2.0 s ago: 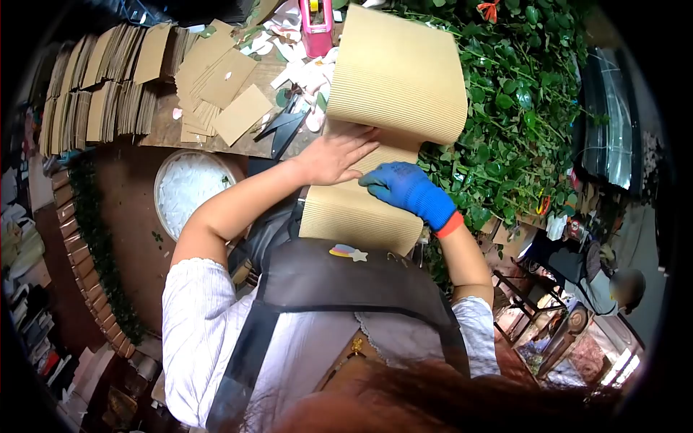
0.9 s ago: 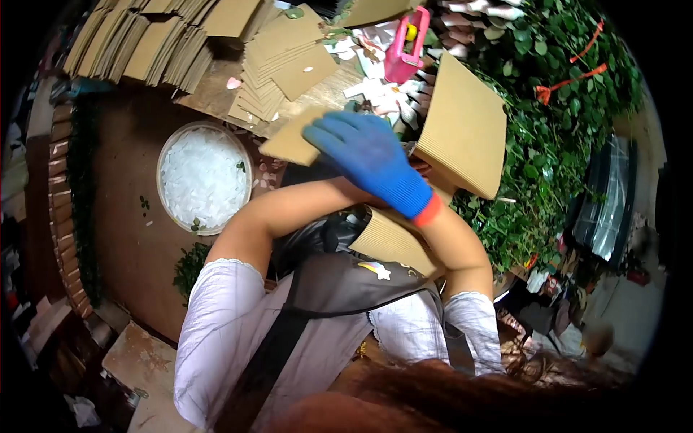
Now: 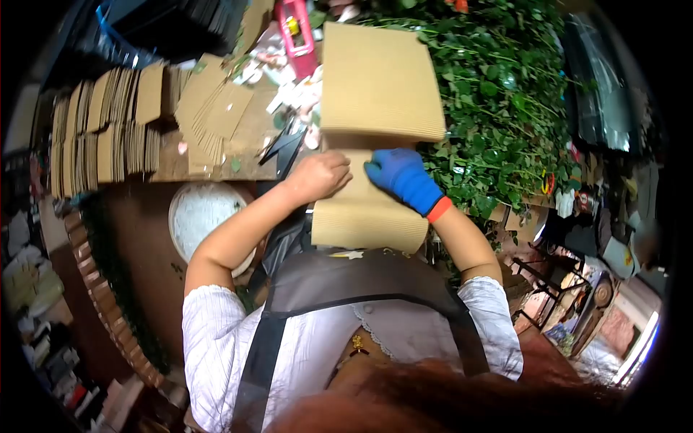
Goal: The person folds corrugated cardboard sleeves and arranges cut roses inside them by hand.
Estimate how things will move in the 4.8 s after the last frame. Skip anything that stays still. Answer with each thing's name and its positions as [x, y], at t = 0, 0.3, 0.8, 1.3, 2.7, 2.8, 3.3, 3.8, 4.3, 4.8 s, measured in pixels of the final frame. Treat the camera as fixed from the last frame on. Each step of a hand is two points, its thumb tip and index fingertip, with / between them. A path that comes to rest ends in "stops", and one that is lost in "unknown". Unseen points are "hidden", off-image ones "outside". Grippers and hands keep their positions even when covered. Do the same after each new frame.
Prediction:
corrugated cardboard sheet: [377, 152] [376, 151] [377, 156] [376, 156] [379, 160] [376, 161] [376, 155] [373, 178] [373, 155] [377, 156]
small bunch of roses: hidden hidden [443, 92] [469, 78] [453, 151] [434, 170] [424, 188] [416, 194] [420, 193] [423, 196]
long-stemmed rose: hidden hidden hidden hidden [482, 101] [442, 81] [351, 53] [271, 63] [470, 118] [464, 178]
left hand: [349, 177]/[346, 170] [348, 182]/[349, 173] [345, 180]/[351, 170] [346, 186]/[351, 169] [350, 201]/[350, 164] [348, 198]/[346, 155] [347, 197]/[336, 145] [347, 198]/[350, 177] [347, 197]/[351, 175] [347, 182]/[344, 175]
right hand: [367, 164]/[378, 166] [458, 102]/[468, 79] [428, 111]/[428, 101] [503, 104]/[505, 88] [490, 155]/[486, 141] [467, 177]/[464, 166] [453, 189]/[451, 184] [355, 109]/[321, 112] [478, 87]/[450, 64] [508, 189]/[494, 163]

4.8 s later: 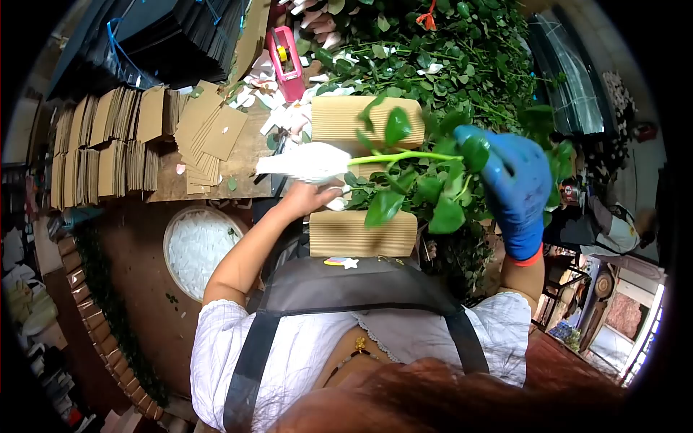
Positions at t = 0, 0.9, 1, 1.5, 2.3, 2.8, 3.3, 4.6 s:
small bunch of roses: [409, 199] [409, 195] [413, 196] [411, 198] [406, 199] [410, 203] [401, 196] [394, 201]
long-stemmed rose: [439, 157] [413, 182] [415, 183] [415, 185] [408, 187] [411, 188] [402, 180] [396, 176]
long-stemmed rose: hidden hidden hidden [481, 70] [413, 174] [414, 176] [404, 168] [399, 160]
long-stemmed rose: hidden hidden hidden hidden [436, 115] [479, 95] [403, 161] [404, 152]
white foam bud net: hidden hidden hidden hidden hidden hidden [335, 157] [263, 162]
left hand: [338, 193]/[335, 187] [341, 194]/[344, 171] [342, 192]/[345, 172] [339, 179]/[339, 170] [342, 179]/[337, 160] [340, 180]/[333, 160] [341, 180]/[329, 165] [271, 154]/[274, 163]
right hand: [479, 162]/[460, 138] [440, 149]/[438, 141] [445, 121]/[449, 112] [509, 114]/[508, 104] [437, 124]/[436, 118] [515, 134]/[518, 127] [441, 168]/[440, 156] [363, 174]/[370, 160]

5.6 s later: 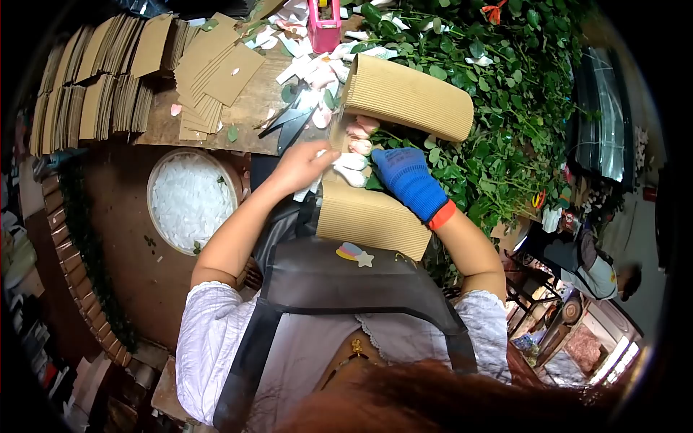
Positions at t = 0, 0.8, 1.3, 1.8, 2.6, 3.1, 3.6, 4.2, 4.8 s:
corrugated cardboard sheet: [388, 152] [388, 152] [388, 152] [388, 152] [388, 152] [388, 152] [388, 152] [389, 150] [380, 170]
white foam bud net: [351, 176] [319, 161] hidden hidden hidden hidden hidden hidden hidden
white foam bud net: [306, 186] [294, 197] hidden hidden hidden hidden hidden hidden hidden
left hand: [336, 153]/[328, 159] [302, 154]/[306, 161] [315, 164]/[294, 131] [349, 183]/[343, 134] [356, 159]/[349, 140] [355, 156]/[340, 129] [358, 146]/[351, 129] [356, 140]/[348, 132] [325, 140]/[318, 136]
right hand: [380, 162]/[383, 163] [371, 184]/[379, 180] [369, 179]/[375, 182] [368, 172]/[373, 165] [369, 158]/[374, 151] [372, 145]/[379, 138] [379, 143]/[378, 127] [467, 120]/[466, 108] [394, 183]/[392, 151]

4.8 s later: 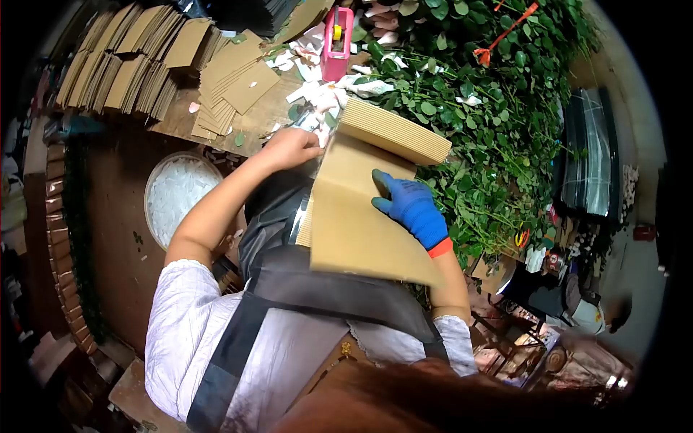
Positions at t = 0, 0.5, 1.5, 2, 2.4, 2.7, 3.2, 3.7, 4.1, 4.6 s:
corrugated cardboard sheet: [366, 189] [367, 186] [372, 178] [375, 187] [371, 183] [381, 176] [377, 177] [376, 171] stops
small cardboard card: [251, 87] [251, 87] [267, 113] [359, 173] [351, 175] [357, 170] [360, 169] [365, 160] stops
long-stemmed rose: hidden hidden hidden hidden hidden [450, 121] [464, 93] [437, 201] [420, 210] [417, 216]
left hand: [320, 155]/[314, 152] [355, 200]/[379, 173] [364, 192]/[379, 161] [341, 189]/[358, 160] [339, 185]/[343, 179] [344, 186]/[345, 180] [343, 186]/[347, 180] [339, 195]/[353, 153] [340, 201]/[345, 184] [332, 198]/[345, 187]
right hand: [377, 201]/[379, 173] [353, 235]/[352, 205] [270, 129]/[257, 107] [362, 175]/[366, 173] [356, 172]/[378, 184] [458, 123]/[454, 128] [489, 119]/[496, 112] [486, 210]/[479, 188] [472, 214]/[472, 194] [512, 132]/[515, 126]

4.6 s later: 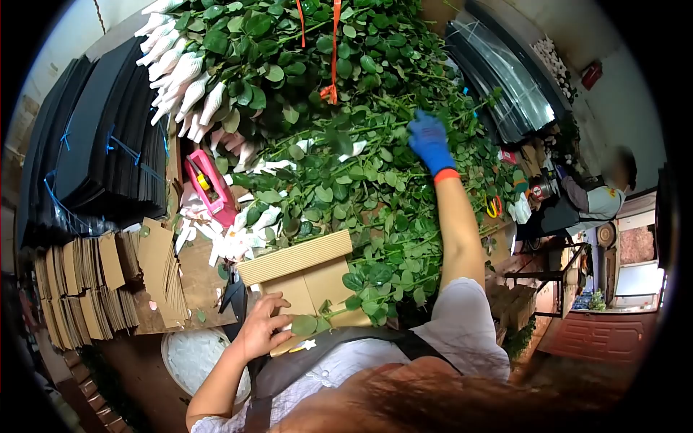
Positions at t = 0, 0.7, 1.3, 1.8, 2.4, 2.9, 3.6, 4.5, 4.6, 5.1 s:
long-stemmed rose: [368, 301] [367, 302] [363, 301] [358, 309] [359, 306] [358, 307] [363, 305] [352, 307] stops
long-stemmed rose: [401, 130] [428, 158] [422, 178] [368, 289] [366, 289] [364, 295] [365, 295] [355, 293] stops
long-stemmed rose: hidden hidden hidden [395, 181] [396, 172] [366, 280] [367, 283] [357, 282] stops
long-stemmed rose: hidden hidden hidden hidden hidden hidden hidden [328, 159] [326, 137] [328, 134]
left hand: [288, 336]/[292, 322] [296, 336]/[286, 325] [295, 335]/[287, 323] [297, 334]/[296, 307] [284, 321]/[297, 306] [290, 313]/[275, 281] [291, 318]/[296, 298] stops
right hand: [412, 136]/[412, 128] [438, 169]/[433, 149] [451, 198]/[447, 190] [364, 293]/[363, 291] [401, 185]/[403, 173] [390, 283]/[380, 272] [380, 290]/[368, 275] [353, 163]/[342, 150] [351, 140]/[351, 121] [366, 164]/[362, 155]

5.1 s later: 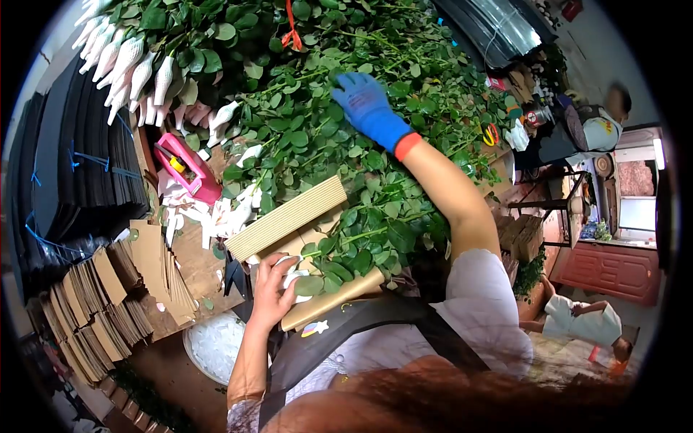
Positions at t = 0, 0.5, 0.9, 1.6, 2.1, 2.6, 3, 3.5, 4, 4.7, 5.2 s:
long-stemmed rose: [363, 258] [364, 258] [363, 263] [363, 260] [361, 261] [365, 260] [349, 266] stops
long-stemmed rose: [363, 244] [363, 245] [364, 249] [359, 244] [359, 245] [364, 240] [349, 243] hidden hidden [349, 238] [344, 246]
long-stemmed rose: [363, 233] [362, 235] [363, 239] [353, 235] [356, 235] [359, 231] [345, 232] hidden hidden [339, 225] [333, 235]
long-stemmed rose: [319, 114] [316, 84] [350, 90] [350, 222] [354, 220] [354, 216] [340, 221] hidden hidden [335, 210] [328, 221]
long-stemmed rose: hidden hidden hidden hidden [257, 84] [357, 102] [339, 219] [327, 239] [337, 233] [341, 203] [334, 212]
white foam bud net: hidden hidden hidden hidden hidden [275, 117] [273, 268] [277, 251] [273, 253] [261, 262] [237, 288]
left hand: [298, 281]/[294, 261] [292, 274]/[291, 261] [293, 271]/[292, 264] [291, 269]/[276, 248] [290, 267]/[280, 247] [284, 254]/[274, 244] [286, 251]/[276, 241] [286, 259]/[277, 248] [269, 263]/[269, 264] [264, 254]/[269, 261] [248, 282]/[246, 290]
right hand: [345, 104]/[339, 95] [377, 57]/[357, 36] [418, 106]/[409, 90] [355, 132]/[346, 115] [313, 61]/[304, 49] [410, 93]/[404, 81] [404, 197]/[392, 185] [314, 267]/[305, 248] [304, 233]/[302, 220] [306, 237]/[309, 222] [305, 257]/[303, 227]

